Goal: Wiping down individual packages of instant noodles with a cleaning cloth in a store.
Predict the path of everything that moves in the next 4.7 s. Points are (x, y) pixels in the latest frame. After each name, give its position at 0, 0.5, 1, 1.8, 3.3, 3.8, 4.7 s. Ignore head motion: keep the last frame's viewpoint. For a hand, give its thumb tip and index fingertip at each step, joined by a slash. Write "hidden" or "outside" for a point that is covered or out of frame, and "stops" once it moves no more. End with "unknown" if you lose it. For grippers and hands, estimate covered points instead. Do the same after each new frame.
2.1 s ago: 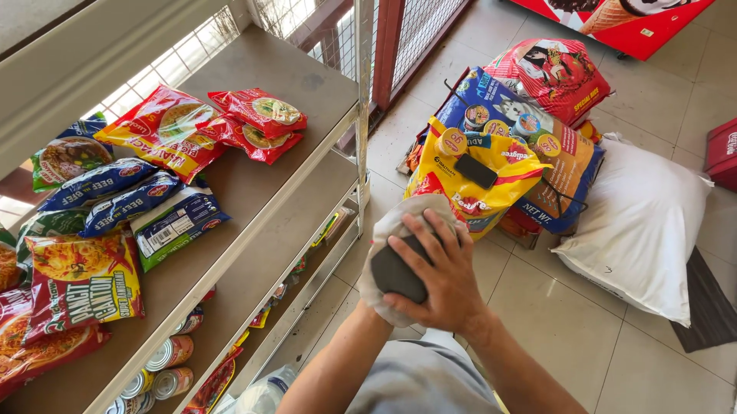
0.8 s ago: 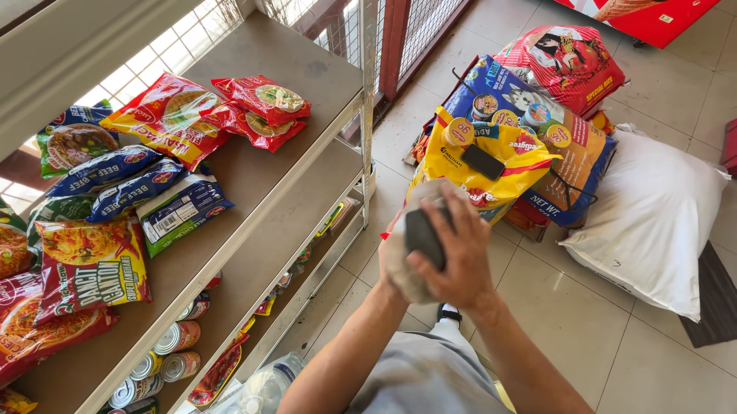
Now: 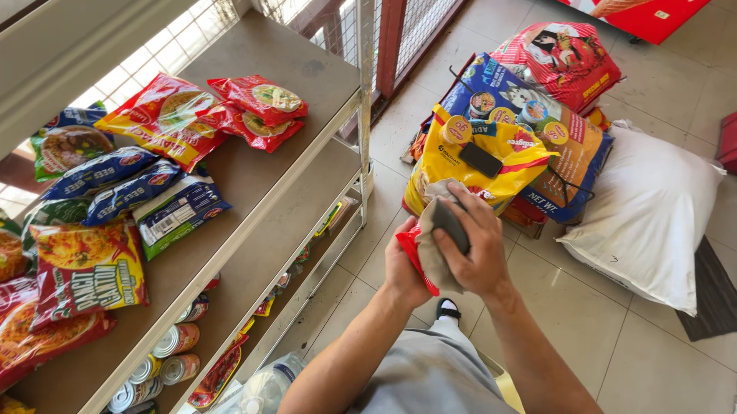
gray and white cleaning cloth: (443, 235) (499, 238) (492, 238) (417, 246) (353, 243) (324, 218) (267, 279)
red instant noodle packet: (416, 250) (456, 261) (452, 261) (380, 245) (331, 255) (309, 243) (271, 242)
left hand: (408, 215)/(441, 216) (453, 219)/(481, 232) (450, 216)/(478, 230) (384, 227)/(402, 230) (312, 246)/(351, 223) (264, 232)/(305, 200) (244, 234)/(283, 231)
right hand: (432, 233)/(436, 198) (487, 236)/(500, 204) (478, 238)/(495, 200) (398, 269)/(407, 212) (347, 267)/(333, 217) (314, 234)/(313, 191) (257, 308)/(255, 245)

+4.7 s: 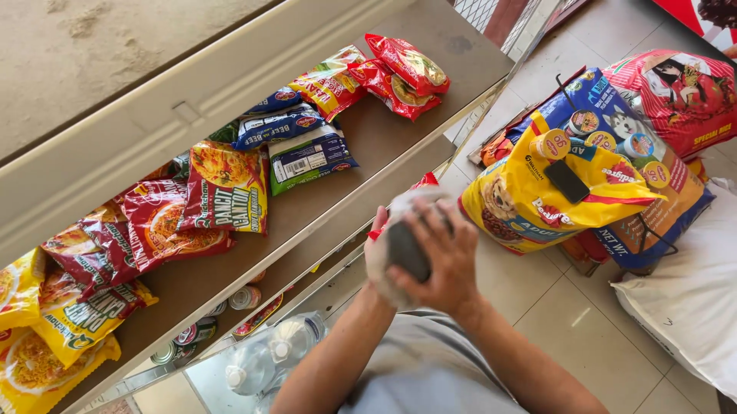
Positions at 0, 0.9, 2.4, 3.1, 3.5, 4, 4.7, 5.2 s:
gray and white cleaning cloth: (403, 248) (401, 253) (410, 250) (416, 232) (417, 234) (431, 241) (431, 247) (460, 207)
red instant noodle packet: (403, 214) (414, 202) (423, 199) hidden hidden hidden hidden (415, 261)
left hand: (376, 199)/(421, 207) (384, 254)/(416, 220) (386, 200)/(427, 204) (387, 221)/(423, 196) (378, 223)/(414, 200) (343, 192)/(371, 176) (366, 194)/(398, 184) (368, 197)/(401, 186)
right hand: (385, 273)/(401, 214) (378, 287)/(390, 224) (389, 284)/(402, 220) (397, 342)/(389, 290) unknown

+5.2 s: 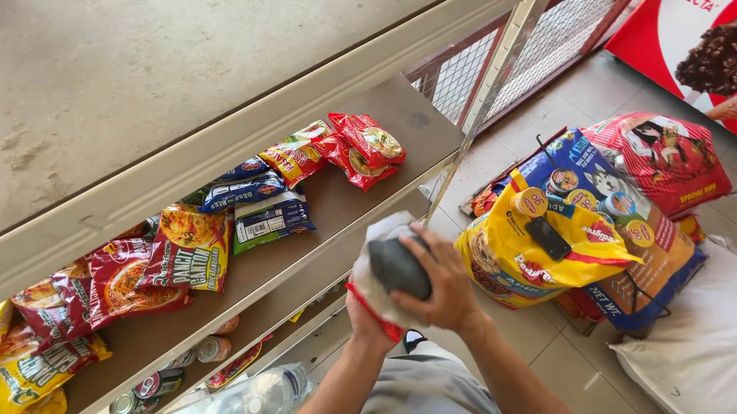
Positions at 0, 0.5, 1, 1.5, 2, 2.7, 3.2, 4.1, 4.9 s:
gray and white cleaning cloth: (395, 267) (430, 234) (432, 233) (422, 255) (375, 256) (359, 270) (373, 249) (440, 232) (435, 287)
red instant noodle packet: (377, 313) (408, 283) (417, 285) (413, 312) (366, 305) (390, 219) (384, 315) (423, 287) (432, 231)
left hand: (331, 247)/(363, 236) (369, 241)/(408, 224) (370, 268)/(410, 243) (370, 292)/(407, 264) (323, 265)/(370, 241) (328, 246)/(378, 240) (344, 252)/(379, 244) (373, 266)/(417, 239) (392, 261)/(432, 236)
right hand: (390, 296)/(403, 239) (421, 268)/(429, 212) (426, 259)/(429, 214) (420, 277)/(421, 240) (373, 283)/(377, 233) (344, 298)/(369, 250) (360, 286)/(378, 228) (434, 260)/(438, 212) (440, 325)/(431, 263)

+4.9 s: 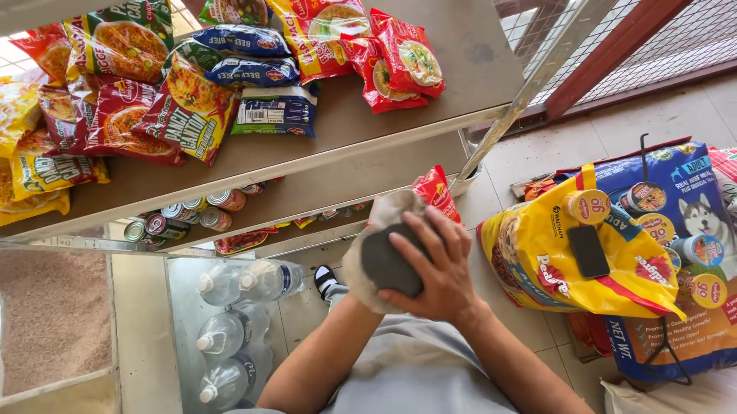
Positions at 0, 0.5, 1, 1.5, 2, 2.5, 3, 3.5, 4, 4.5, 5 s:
gray and white cleaning cloth: (389, 253) (397, 260) (412, 256) (470, 252) (498, 246) (519, 231) (438, 232) (420, 264) (489, 213) (398, 257) (427, 215)
red instant noodle packet: (428, 201) (422, 206) (423, 198) (428, 243) (426, 234) (437, 217) (423, 203) (422, 200) (425, 223) (430, 199) (402, 242)
left hand: (377, 214)/(425, 206) (390, 195)/(435, 193) (394, 208)/(430, 209) (442, 229)/(405, 208) (397, 230)/(408, 222) (379, 204)/(413, 211) (395, 212)/(432, 207) (382, 214)/(401, 206) (388, 213)/(428, 205) (368, 235)/(387, 217) (388, 212)/(424, 205)
right hand: (378, 290)/(395, 229) (389, 288)/(404, 230) (405, 277)/(423, 217) (493, 222)/(477, 213) (528, 221)/(513, 195) (514, 253)/(529, 188) (419, 247)/(444, 190) (403, 273)/(408, 228) (497, 208)/(512, 166) (379, 299)/(382, 237) (411, 234)/(428, 179)

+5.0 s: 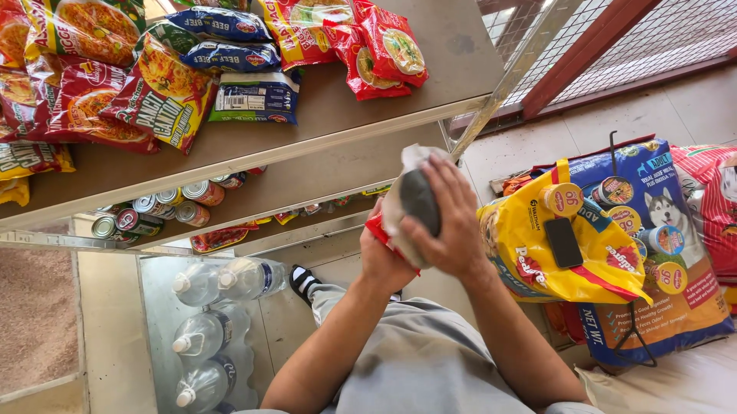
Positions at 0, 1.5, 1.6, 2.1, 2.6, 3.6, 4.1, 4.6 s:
gray and white cleaning cloth: (416, 204) (419, 213) (430, 198) (432, 198) (425, 203) (388, 252) (423, 238) (405, 248)
red instant noodle packet: (389, 233) (384, 227) (390, 226) (389, 225) (388, 233) (388, 207) (381, 227) (376, 224)
left hand: (375, 203)/(411, 196) (359, 199)/(407, 195) (359, 201)/(405, 194) (360, 199)/(406, 194) (365, 201)/(405, 199) (350, 201)/(390, 198) (346, 205)/(387, 200) (341, 212)/(381, 206)
right hand: (400, 224)/(416, 168) (406, 227)/(402, 193) (415, 208)/(413, 175) (415, 206)/(416, 174) (408, 211)/(409, 179) (376, 278)/(363, 244) (419, 248)/(411, 215) (397, 257)/(387, 225)

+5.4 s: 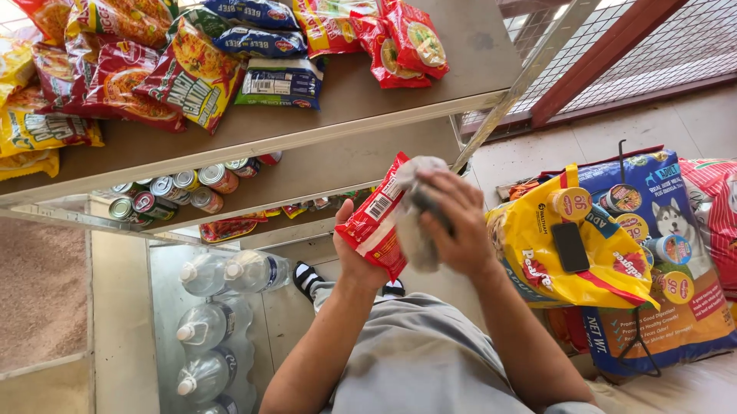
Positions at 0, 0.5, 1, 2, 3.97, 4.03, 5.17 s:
gray and white cleaning cloth: (424, 210) (381, 224) (401, 219) (393, 178) (332, 209) (317, 214) (337, 176)
red instant noodle packet: (380, 219) (356, 241) (369, 234) (363, 208) (388, 179) (377, 181) (345, 174)
left hand: (343, 200)/(392, 195) (327, 208)/(378, 199) (332, 209)/(391, 198) (335, 184)/(373, 181) (351, 218)/(340, 192) (337, 225)/(319, 200) (335, 161)/(382, 157)
right hand: (420, 214)/(413, 188) (380, 232)/(371, 203) (397, 222)/(390, 196) (385, 171)/(384, 152) (330, 221)/(327, 196) (318, 229)/(313, 203) (336, 174)/(331, 151)

